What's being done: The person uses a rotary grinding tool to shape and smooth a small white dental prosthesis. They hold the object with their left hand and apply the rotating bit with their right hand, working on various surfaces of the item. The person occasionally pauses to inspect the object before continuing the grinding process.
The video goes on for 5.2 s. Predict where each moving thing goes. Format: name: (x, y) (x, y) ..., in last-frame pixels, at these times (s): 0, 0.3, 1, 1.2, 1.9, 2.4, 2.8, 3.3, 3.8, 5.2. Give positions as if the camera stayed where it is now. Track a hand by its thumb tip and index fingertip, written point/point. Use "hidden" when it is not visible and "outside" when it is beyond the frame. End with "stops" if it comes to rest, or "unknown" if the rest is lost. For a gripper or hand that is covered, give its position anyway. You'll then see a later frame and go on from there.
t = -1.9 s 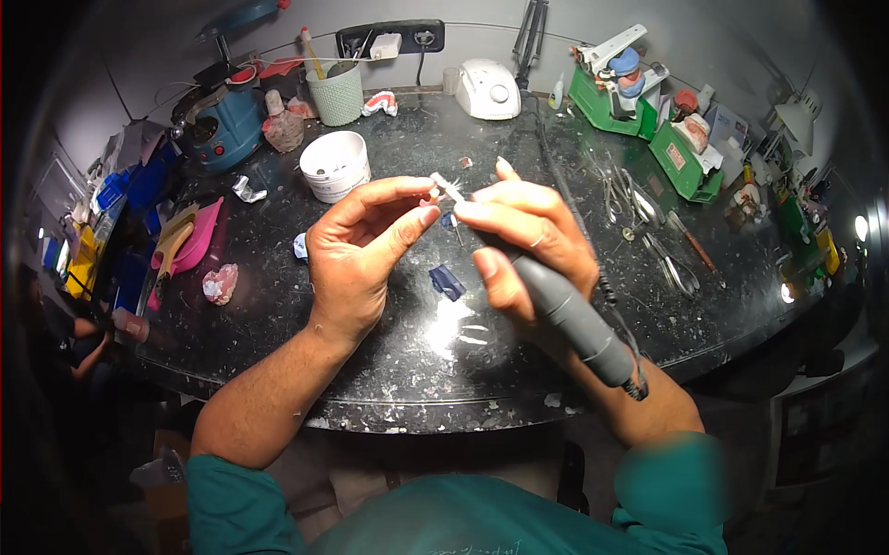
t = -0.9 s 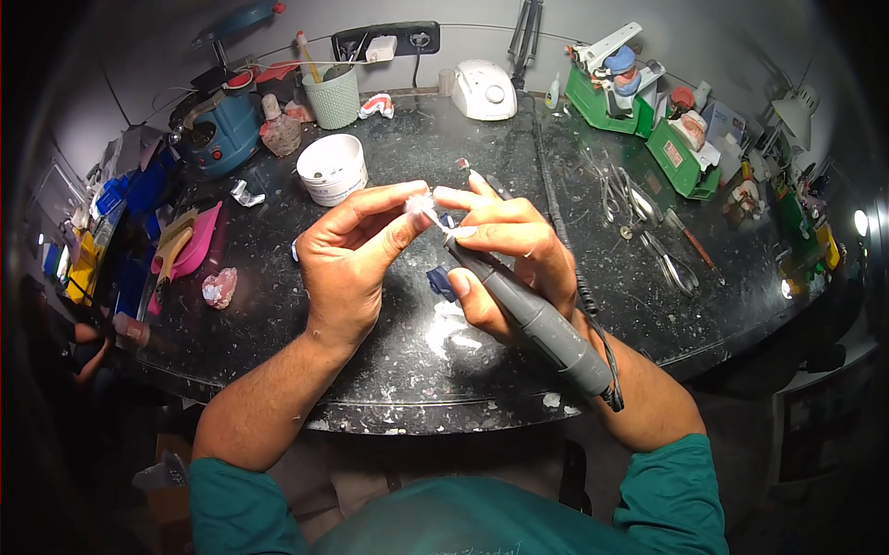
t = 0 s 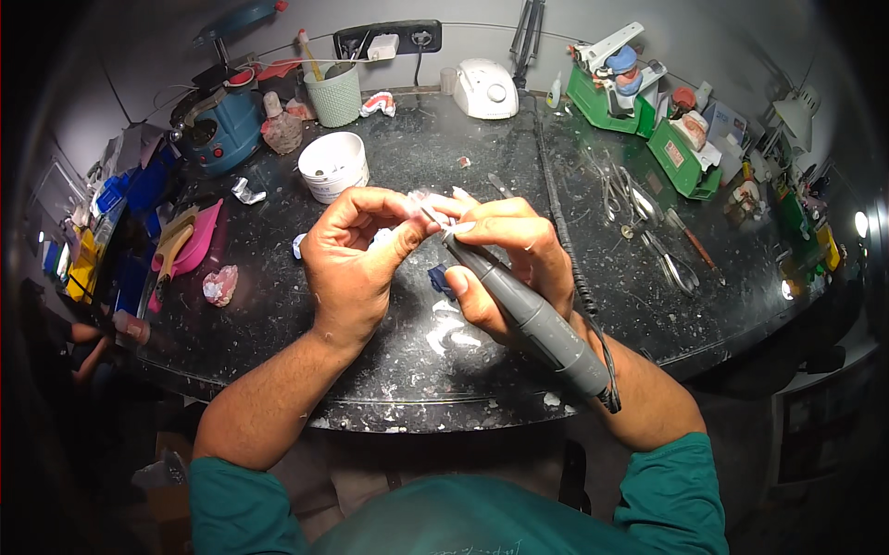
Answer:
gray rotary grinding handpiece: (528, 314) (524, 313) (526, 311) (530, 311) (533, 312) (533, 314) (534, 315) (559, 269) (559, 277) (564, 275)
small white and pink dental prosthesis: (414, 210) (413, 212) (418, 212) (415, 210) (418, 212) (417, 212) (417, 215) (426, 210) (454, 213) (433, 204)
left hand: (422, 224)/(410, 211) (419, 226)/(411, 216) (425, 222)/(418, 212) (418, 218)/(412, 208) (420, 218)/(410, 211) (417, 219)/(408, 213) (415, 226)/(409, 212) (428, 225)/(421, 212) (441, 236)/(451, 213) (413, 206)/(431, 174)
right hand: (446, 276)/(468, 230) (443, 275)/(459, 230) (446, 279)/(450, 235) (447, 275)/(451, 234) (450, 278)/(453, 240) (451, 279)/(452, 239) (452, 278)/(454, 238) (471, 232)/(484, 189) (463, 234)/(484, 185) (475, 230)/(486, 185)

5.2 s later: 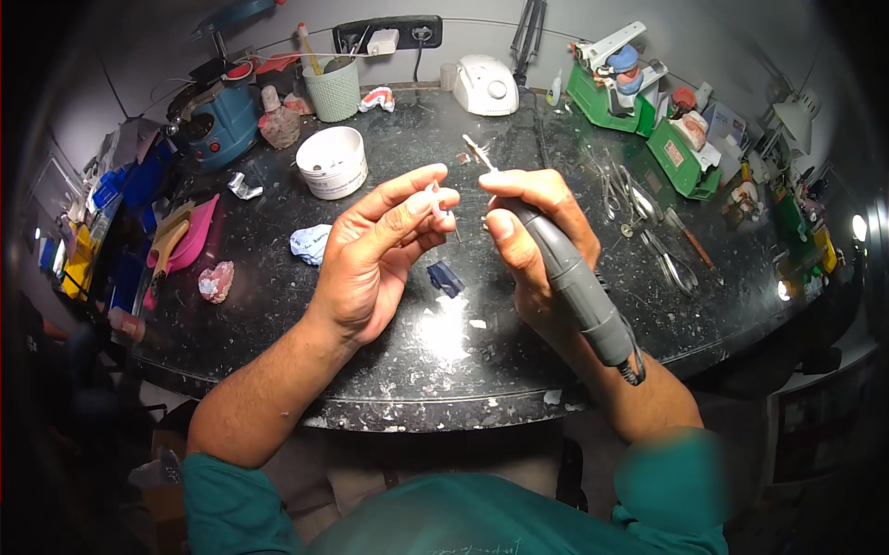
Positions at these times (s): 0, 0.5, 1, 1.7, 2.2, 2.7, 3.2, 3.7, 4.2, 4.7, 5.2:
gray rotary grinding handpiece: (568, 273) (564, 268) (552, 269) (517, 287) (561, 245) (559, 299) (577, 254) (527, 98) (571, 100) (549, 260) (561, 259)
small white and pink dental prosthesis: (435, 200) (449, 227) (440, 223) (425, 234) (446, 208) (427, 201) (429, 195) (450, 207) (433, 205) (456, 198) (421, 191)
left hand: (415, 201)/(433, 170) (436, 211)/(450, 198) (429, 204)/(440, 205) (418, 204)/(451, 196) (453, 236)/(453, 193) (430, 222)/(428, 182) (426, 214)/(429, 183) (446, 219)/(449, 197) (444, 211)/(443, 194) (449, 216)/(456, 198) (423, 199)/(426, 186)
right hand: (478, 227)/(490, 180) (470, 226)/(471, 182) (462, 231)/(469, 188) (451, 245)/(444, 212) (471, 219)/(480, 174) (475, 266)/(483, 217) (505, 203)/(511, 168) (504, 82)/(507, 76) (529, 68)/(530, 63) (466, 215)/(478, 181) (483, 224)/(491, 176)

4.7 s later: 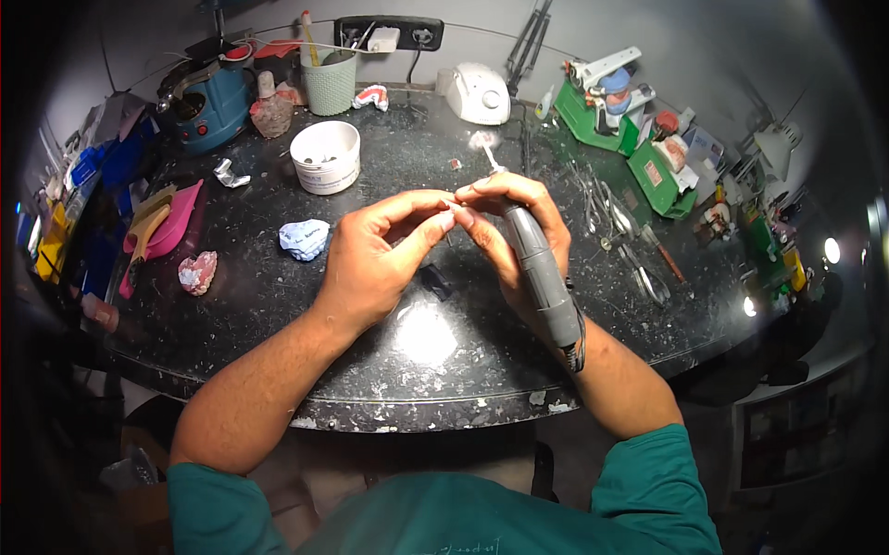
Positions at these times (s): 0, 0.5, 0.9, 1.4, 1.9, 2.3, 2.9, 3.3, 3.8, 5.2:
gray rotary grinding handpiece: (539, 269) (554, 269) (520, 297) (525, 299) (547, 289) (537, 293) (548, 288) (546, 302) (546, 308) (573, 271)
small white and pink dental prosthesis: (453, 205) (420, 195) (420, 203) (421, 205) (421, 200) (447, 225) (453, 211) (432, 195) (434, 197) (436, 215)
left hand: (445, 222)/(451, 205) (422, 204)/(424, 191) (422, 212)/(424, 197) (422, 212)/(420, 194) (429, 213)/(423, 198) (441, 246)/(438, 213) (431, 220)/(438, 175) (420, 214)/(414, 182) (420, 215)/(414, 186) (412, 214)/(427, 188)
right hand: (462, 222)/(477, 190) (482, 233)/(495, 187) (450, 262)/(466, 229) (454, 266)/(468, 231) (467, 241)/(494, 193) (454, 240)/(485, 208) (473, 233)/(493, 200) (470, 256)/(503, 213) (464, 261)/(493, 230) (500, 260)/(504, 224)

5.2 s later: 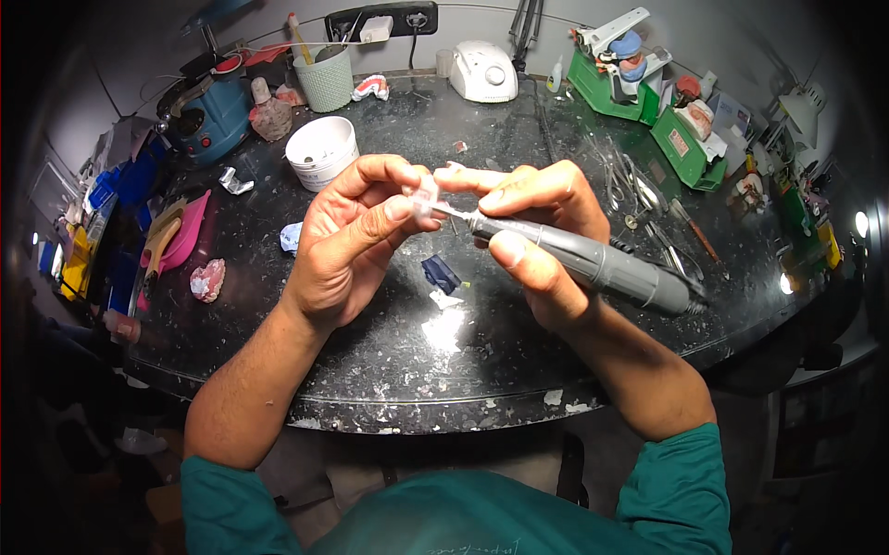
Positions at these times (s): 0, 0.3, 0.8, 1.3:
gray rotary grinding handpiece: (581, 258) (580, 269) (553, 286) (553, 295)
small white and pink dental prosthesis: (424, 203) (422, 184) (422, 182) (421, 189)
left hand: (395, 204)/(412, 174) (402, 201)/(396, 160) (410, 208)/(402, 160) (406, 207)/(401, 168)
right hand: (494, 249)/(495, 206) (492, 242)/(499, 201) (464, 254)/(481, 205) (460, 260)/(471, 213)

